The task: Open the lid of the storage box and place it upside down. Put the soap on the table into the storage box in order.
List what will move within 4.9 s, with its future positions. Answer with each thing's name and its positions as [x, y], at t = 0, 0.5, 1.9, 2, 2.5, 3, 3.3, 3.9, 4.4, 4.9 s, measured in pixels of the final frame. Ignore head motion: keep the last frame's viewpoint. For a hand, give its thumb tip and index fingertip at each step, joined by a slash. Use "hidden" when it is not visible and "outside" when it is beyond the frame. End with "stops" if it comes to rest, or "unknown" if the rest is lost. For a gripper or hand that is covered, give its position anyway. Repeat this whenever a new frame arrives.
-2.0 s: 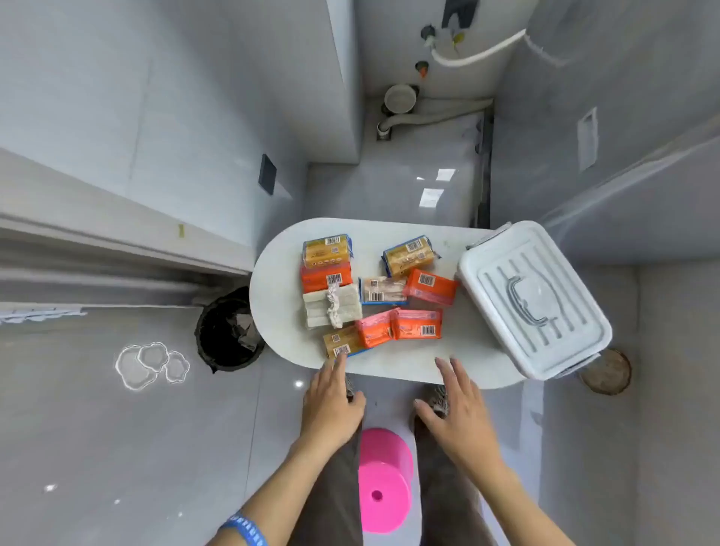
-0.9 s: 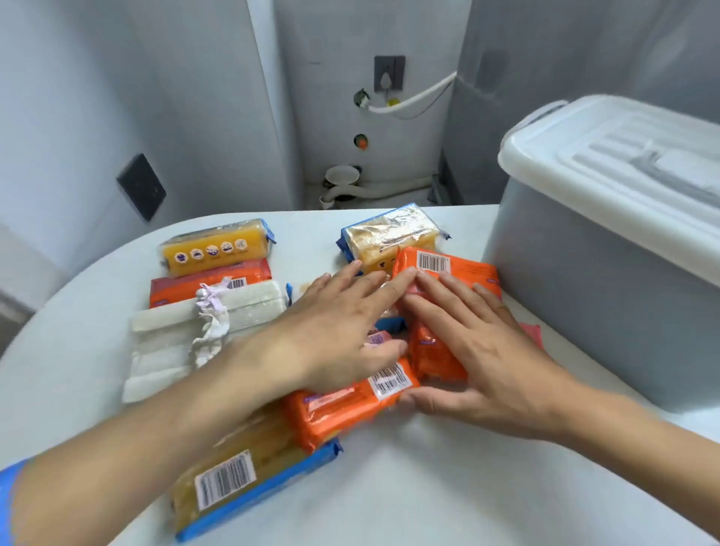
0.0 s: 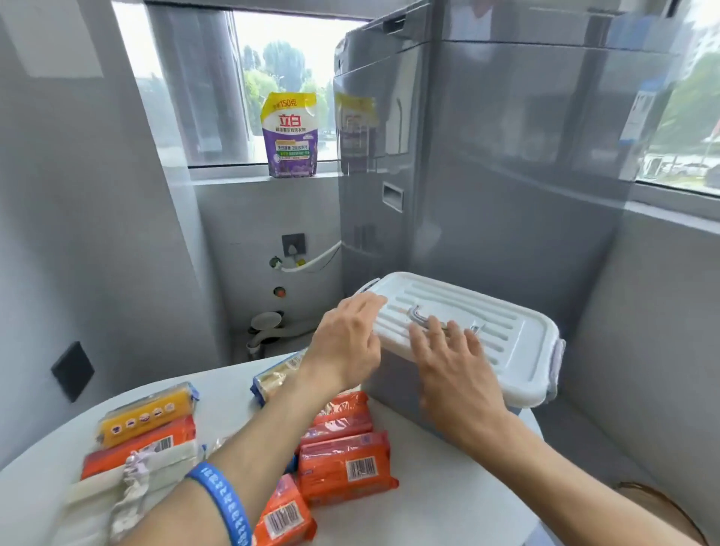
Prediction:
blue plastic storage box: [433, 383] [433, 383] [433, 383] [433, 383] [410, 346] [304, 264] [326, 289] [458, 351] [465, 357] [463, 359]
white box lid with handle: [452, 329] [452, 329] [416, 322] [417, 320] [536, 295] [471, 377] [464, 431] stops
left hand: [371, 329]/[384, 302] [379, 303]/[359, 291] [383, 346]/[376, 315] [380, 346]/[371, 308] [402, 361]/[409, 348] [308, 302]/[316, 286] [330, 320]/[340, 309] [428, 359]/[419, 318] [383, 350]/[394, 299] [339, 420]/[340, 393]
right hand: [418, 372]/[409, 318] [429, 363]/[413, 323] [380, 353]/[411, 327] [381, 349]/[410, 324] [516, 302]/[536, 303] [434, 411]/[460, 391] [475, 377]/[475, 362] [508, 371]/[529, 372] [500, 379]/[517, 382] [366, 474]/[366, 439]

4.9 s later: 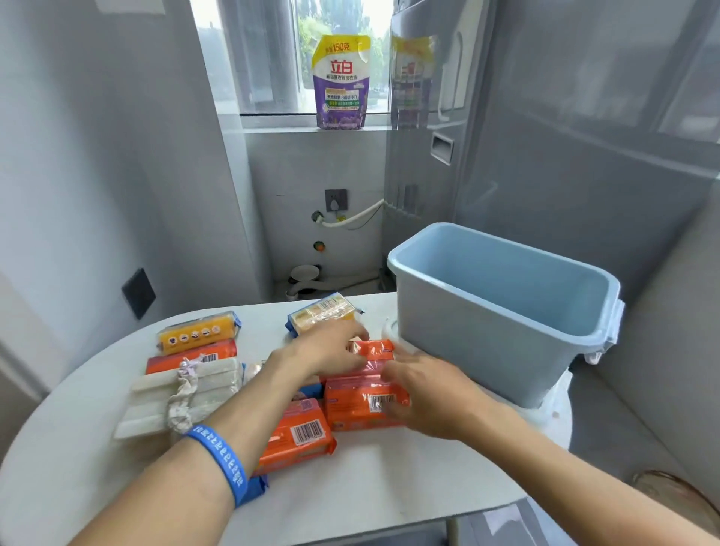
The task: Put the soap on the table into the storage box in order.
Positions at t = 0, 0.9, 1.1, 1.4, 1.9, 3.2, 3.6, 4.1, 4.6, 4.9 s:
orange wrapped soap bar: [366, 353] [342, 317] [355, 253] [464, 209] [467, 266] hidden hidden hidden hidden [447, 301]
orange wrapped soap bar: [366, 402] [417, 390] [470, 282] [523, 261] [520, 308] hidden hidden hidden hidden [524, 324]
orange wrapped soap bar: [287, 435] [287, 435] [287, 435] [287, 435] [287, 435] [287, 435] [270, 434] [370, 326] [506, 227] [501, 274]
white soap bar in blue wrapper: [283, 379] [283, 379] [283, 379] [283, 379] [283, 379] [283, 379] [292, 379] [305, 309] [388, 238] [434, 265]
left hand: [363, 360]/[367, 338] [347, 308]/[346, 310] [338, 231]/[373, 260] [430, 200]/[461, 220] [458, 283]/[450, 268] [302, 362]/[309, 343] [298, 398]/[307, 351] [315, 300]/[330, 299] [407, 221]/[403, 217] [447, 266]/[437, 255]
right hand: [384, 408]/[387, 379] [398, 390]/[413, 398] [496, 254]/[440, 269] [521, 229]/[510, 241] [516, 294]/[522, 280] [341, 366]/[330, 355] [306, 467]/[299, 410] [391, 347]/[347, 358] [483, 230]/[470, 235] [488, 271]/[498, 260]

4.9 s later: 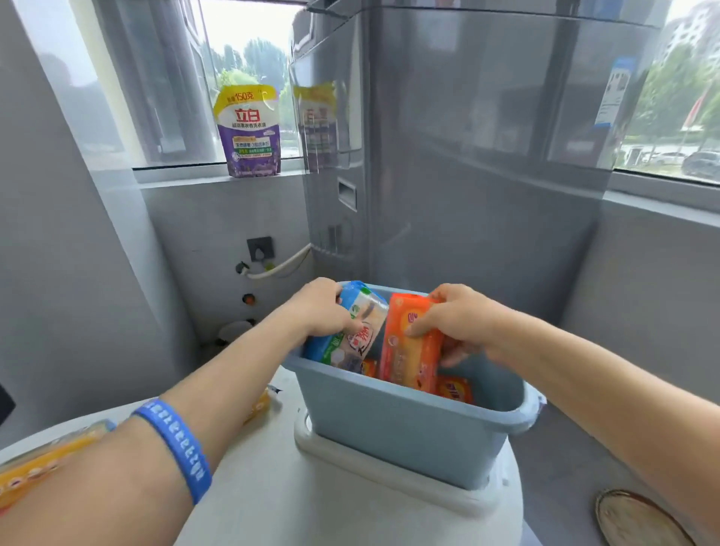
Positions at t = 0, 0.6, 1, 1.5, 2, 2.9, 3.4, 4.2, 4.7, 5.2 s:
orange wrapped soap bar: [412, 343] [408, 379] [419, 390] [419, 390] [419, 390] [419, 390] hidden hidden hidden hidden
white soap bar in blue wrapper: [349, 329] [361, 363] [340, 365] [340, 365] [340, 365] [340, 365] [340, 365] hidden hidden hidden
yellow wrapped soap bar: [51, 464] [51, 464] [51, 464] [64, 456] [66, 448] [343, 325] [381, 370] hidden hidden hidden
yellow wrapped soap bar: [259, 405] [259, 405] [259, 405] [259, 405] [237, 428] [436, 322] [439, 381] hidden hidden hidden
orange wrapped soap bar: [9, 520] [9, 520] [9, 520] [9, 520] [9, 520] [9, 520] [9, 520] [9, 520] [9, 520] [8, 536]
left hand: [363, 328]/[352, 315] [342, 358]/[355, 364] [343, 343]/[360, 332] [96, 483]/[89, 423] [81, 455]/[68, 452] [358, 286]/[356, 301] [389, 360]/[367, 351] [168, 406]/[183, 372] outside/[54, 512] [27, 533]/[44, 508]
right hand: [405, 332]/[415, 315] [427, 402]/[411, 386] [411, 370]/[393, 351] [199, 432]/[183, 414] [183, 465]/[209, 427] [412, 285]/[421, 289] [457, 349]/[443, 356] [249, 399]/[236, 390] outside outside

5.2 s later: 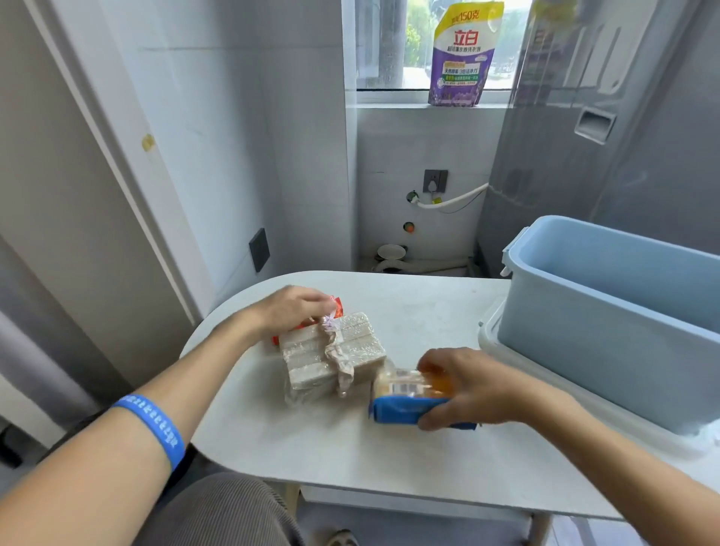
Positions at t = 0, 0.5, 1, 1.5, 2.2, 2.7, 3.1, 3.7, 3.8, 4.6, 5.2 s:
orange wrapped soap bar: [309, 319] [308, 296] [496, 225] [586, 263] [585, 275] [566, 272] stops
yellow wrapped soap bar: [422, 397] [440, 317] [602, 239] [683, 290] [701, 334] [697, 315] stops
tied bundle of white soap bars: [332, 355] [332, 355] [332, 355] [332, 355] [332, 355] [332, 355] [332, 355] [448, 316] [558, 255] [664, 274] [446, 272]
left hand: [339, 315]/[336, 308] [316, 289]/[302, 301] [518, 170]/[536, 204] [615, 249]/[593, 232] [578, 277]/[554, 276] [456, 261]/[461, 257] [350, 274]/[349, 271] [387, 245]/[388, 239] [450, 234]/[447, 220] [607, 312]/[546, 307] [534, 276]/[520, 249]
right hand: [419, 423]/[422, 382] [450, 301]/[416, 311] [602, 221]/[575, 223] [680, 257]/[705, 243] [692, 320]/[664, 328] [513, 304]/[500, 303] [304, 378]/[322, 315] [439, 329]/[461, 298] [526, 261]/[547, 245] [590, 276]/[636, 297] outside

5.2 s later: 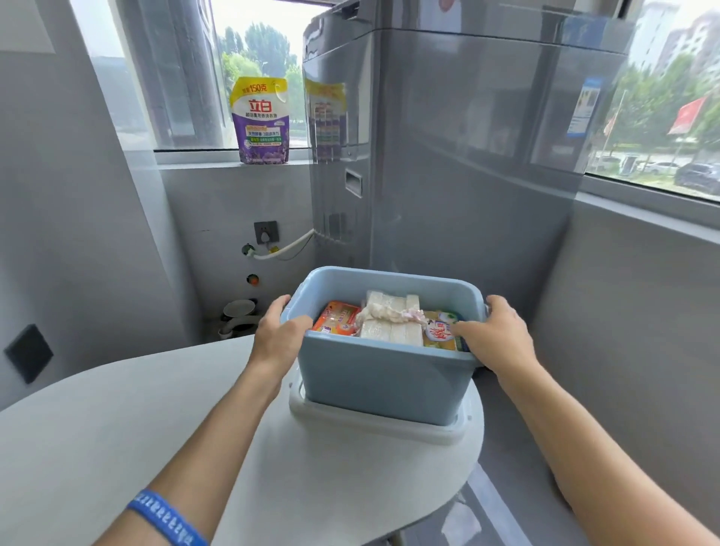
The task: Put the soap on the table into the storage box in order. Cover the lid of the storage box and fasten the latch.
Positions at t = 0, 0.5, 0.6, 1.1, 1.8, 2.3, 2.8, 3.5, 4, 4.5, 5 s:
blue plastic storage box: [385, 351] [384, 346] [363, 334] [161, 385] [181, 401] stops
white box lid with handle: [380, 419] [380, 419] [380, 419] [380, 419] [380, 419] [380, 419] [379, 402] [148, 354] [87, 365] [132, 359] [116, 361]
left hand: [310, 324]/[303, 299] [290, 331]/[304, 293] [268, 325]/[281, 284] [29, 391]/[43, 338] [79, 388]/[78, 351] [213, 402]/[205, 356] [220, 394]/[212, 372] [99, 336]/[77, 302] [71, 376]/[82, 346] [72, 376]/[82, 370] [67, 376]/[65, 396]
right hand: [456, 329]/[473, 316] [466, 341]/[454, 314] [452, 327]/[442, 300] [285, 358]/[275, 338] [333, 311]/[327, 315] [356, 430]/[364, 380] [367, 439]/[360, 375] [219, 389]/[215, 328] [208, 355]/[182, 356] [279, 329]/[316, 335] [292, 332]/[293, 327]

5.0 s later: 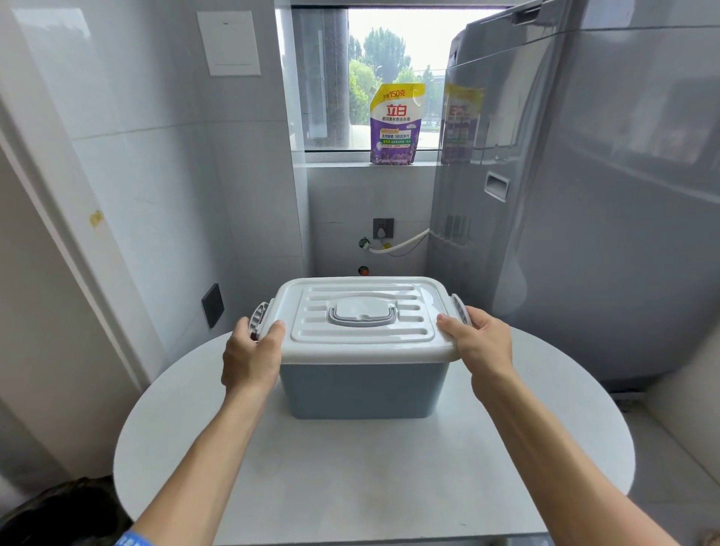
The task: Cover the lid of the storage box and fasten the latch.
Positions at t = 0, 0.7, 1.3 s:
white box lid with handle: [362, 315] [363, 315] [371, 280]
left hand: [278, 324]/[270, 339] [274, 325]/[259, 343] [296, 297]/[287, 310]
right hand: [440, 321]/[441, 317] [442, 318]/[439, 315] [444, 284]/[442, 288]

